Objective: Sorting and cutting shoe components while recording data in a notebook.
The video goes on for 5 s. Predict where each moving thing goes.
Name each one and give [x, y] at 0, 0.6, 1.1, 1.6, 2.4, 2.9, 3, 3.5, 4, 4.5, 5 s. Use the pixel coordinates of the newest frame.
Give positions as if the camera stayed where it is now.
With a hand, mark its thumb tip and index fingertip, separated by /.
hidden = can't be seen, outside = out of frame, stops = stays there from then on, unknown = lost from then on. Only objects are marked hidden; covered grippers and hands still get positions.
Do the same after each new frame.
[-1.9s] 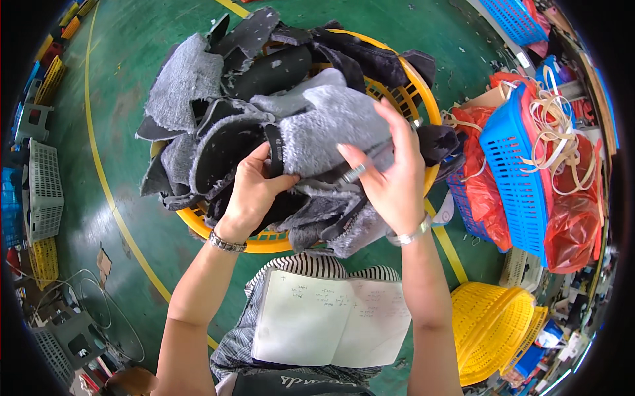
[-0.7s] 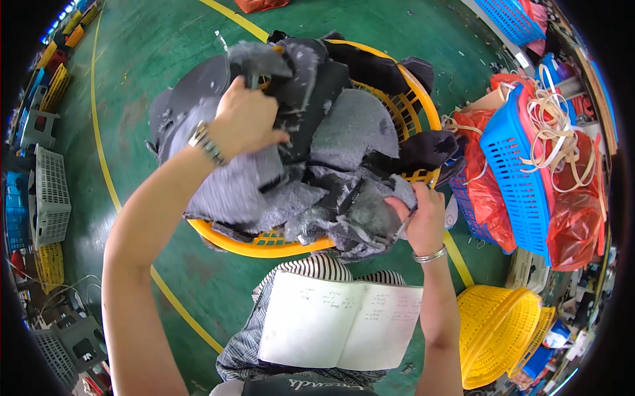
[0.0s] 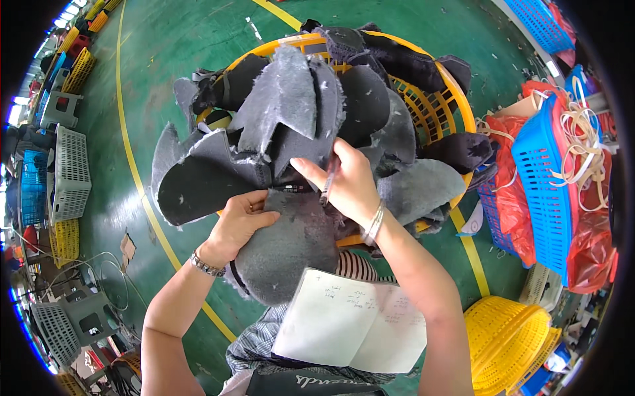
bunch of grey fleece shoe linings with printed label: [273, 178] [304, 115] [302, 146] [294, 138] [284, 163] [291, 151] [288, 147] [327, 179] [330, 194] [340, 186] [330, 193]
ballpoint pen: [328, 180] [481, 134] [328, 174] [362, 171] [358, 231] [359, 147] [311, 135] [393, 194] [442, 330] [455, 340] [396, 362]
left hand: [278, 214]/[279, 195] [292, 135]/[302, 92] [295, 131]/[294, 137] [272, 112]/[292, 110] [301, 204]/[307, 181] [308, 182]/[316, 162] [306, 201]/[311, 179] [329, 196]/[318, 168] [329, 194]/[327, 178] [320, 173]/[318, 160] [315, 176]/[315, 161]
right hand: [302, 162]/[318, 154] [409, 72]/[398, 70] [308, 158]/[321, 143] [353, 162]/[352, 150] [350, 223]/[343, 206] [326, 136]/[337, 137] [295, 133]/[307, 136] [373, 167]/[383, 161] [440, 306]/[444, 304] [452, 311]/[462, 302] [385, 333]/[387, 336]

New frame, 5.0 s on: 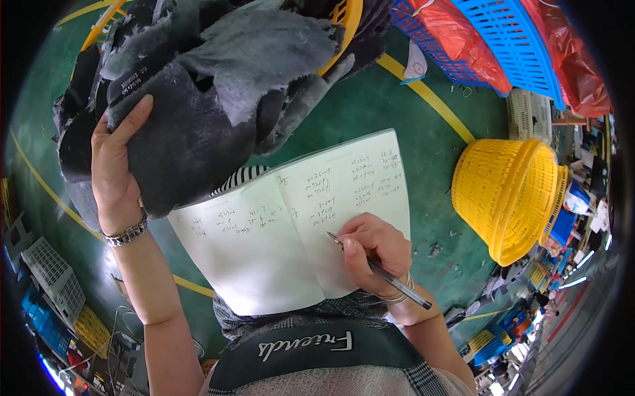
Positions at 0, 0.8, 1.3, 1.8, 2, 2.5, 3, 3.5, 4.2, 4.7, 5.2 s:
ballpoint pen: [382, 271] [364, 265] [366, 261] [372, 259] [372, 258] [372, 258] [373, 256] [376, 248] [377, 242] [377, 245] [376, 253]
left hand: [145, 105]/[144, 92] [144, 102]/[144, 90] [143, 99]/[144, 86] [159, 107]/[155, 94] [158, 106]/[156, 94] [141, 102]/[143, 87] [142, 103]/[145, 88] [141, 100]/[141, 87] [158, 100]/[157, 90] [152, 101]/[153, 91] [137, 101]/[142, 87]
right hand: [345, 236]/[350, 239] [327, 230]/[336, 239] [330, 222]/[340, 234] [337, 224]/[347, 236] [337, 224]/[347, 236] [336, 224]/[346, 235] [335, 220]/[348, 234] [342, 212]/[352, 226] [345, 207]/[358, 222] [345, 204]/[353, 221] [337, 215]/[351, 228]

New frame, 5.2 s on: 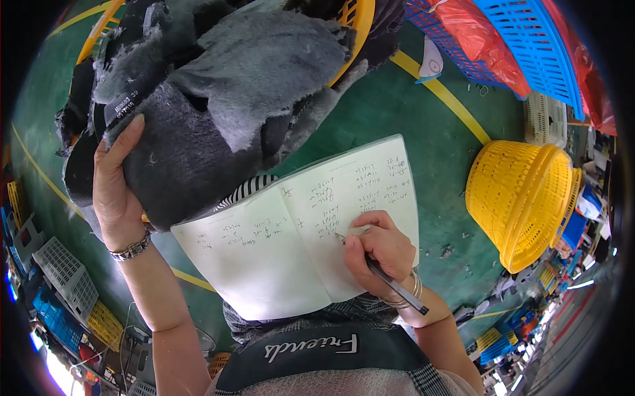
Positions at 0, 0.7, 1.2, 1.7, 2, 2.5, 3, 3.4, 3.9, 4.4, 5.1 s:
ballpoint pen: [383, 275] [388, 270] [386, 269] [391, 270] [390, 268] [409, 258] [414, 255] [417, 253] [421, 253] [424, 255] [413, 254]
right hand: [346, 235]/[359, 250] [354, 229]/[366, 246] [351, 227]/[364, 244] [358, 231]/[370, 248] [356, 228]/[369, 245] [380, 219]/[388, 235] [391, 215]/[392, 231] [394, 213]/[395, 228] [400, 214]/[399, 229] [404, 215]/[400, 229] [389, 212]/[395, 231]

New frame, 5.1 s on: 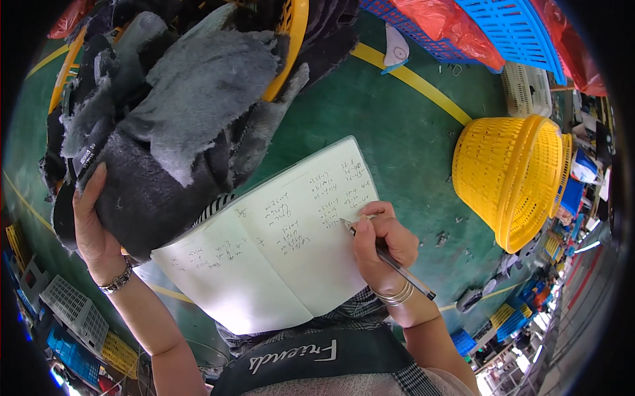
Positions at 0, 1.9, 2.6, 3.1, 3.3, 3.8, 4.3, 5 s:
bunch of grey fleece shoe linings with printed label: [144, 163] [319, 181] stops
ballpoint pen: [388, 258] [402, 250] [404, 247] [412, 247] [409, 244] [411, 245] [412, 263] hidden
notebook: [270, 247] [270, 247] [270, 247] [270, 247] [270, 247] [270, 247] [296, 249] hidden
left hand: [97, 176]/[99, 158] [342, 297]/[360, 270] [345, 292]/[366, 267] [343, 293]/[364, 268] [342, 292]/[362, 268] [341, 292]/[363, 269] [248, 229]/[226, 203] unknown
right hand: [357, 219]/[365, 237] [371, 214]/[380, 231] [378, 210]/[383, 230] [387, 208]/[387, 225] [386, 207]/[387, 224] [390, 206]/[389, 225] [393, 216]/[394, 195] unknown

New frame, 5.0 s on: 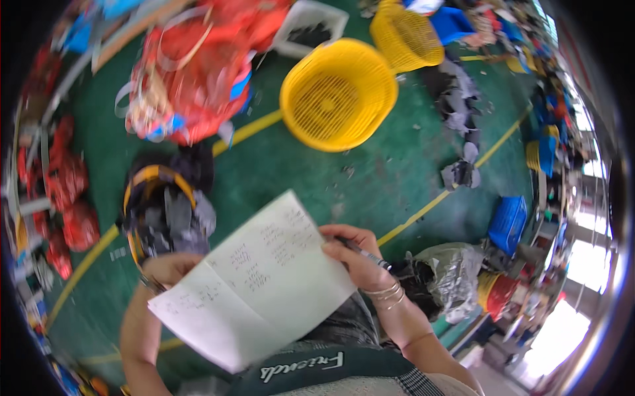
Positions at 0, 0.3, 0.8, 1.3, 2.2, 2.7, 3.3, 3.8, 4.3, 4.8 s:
ballpoint pen: [365, 254] [427, 223] [469, 107] [482, 6] hidden hidden hidden hidden hidden hidden
notebook: [253, 285] [368, 198] [425, 95] outside outside outside outside hidden hidden hidden
red-handled scissors: hidden hidden hidden hidden outside outside outside [502, 94] [503, 159] [467, 186]
left hand: [209, 275]/[229, 270] [340, 210]/[340, 201] [425, 101]/[414, 91] [407, 35]/[402, 38] [434, 77]/[431, 82] [440, 78]/[438, 84] [443, 79]/[440, 82] [407, 125]/[405, 126] [429, 100]/[427, 101] [456, 101]/[441, 89]
right hand: [325, 245]/[320, 230] [417, 208]/[412, 198] [460, 110]/[449, 110] outside outside outside outside [494, 96]/[495, 101] [497, 156]/[496, 162] [464, 182]/[463, 195]

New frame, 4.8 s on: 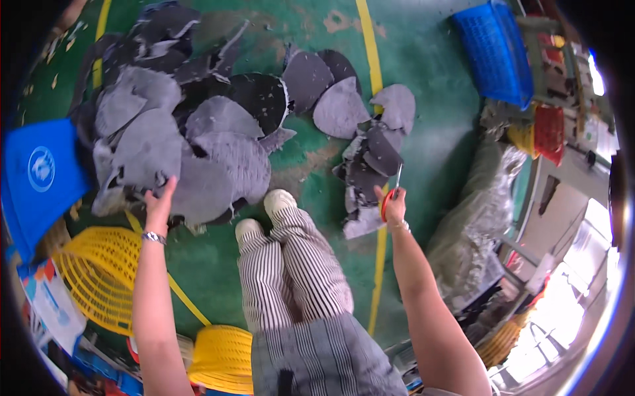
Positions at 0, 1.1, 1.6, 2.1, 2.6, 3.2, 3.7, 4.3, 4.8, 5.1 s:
red-handled scissors: [391, 196] [582, 318] [567, 311] [594, 232] [506, 283] [388, 148] [304, 87] [240, 184] [184, 179] [237, 247]
long chain of grey and black shoe pieces: [213, 144] hidden [525, 48] outside [390, 173] [304, 302] [218, 166] [238, 200] [241, 195] [241, 229]
right hand: [379, 191]/[400, 191] [555, 291]/[555, 291] [568, 289]/[569, 287] [586, 208]/[584, 194] [491, 269]/[454, 263] [284, 233]/[284, 226] [285, 98]/[272, 87] [231, 176]/[222, 172] [174, 192]/[161, 175] [242, 240]/[229, 243]

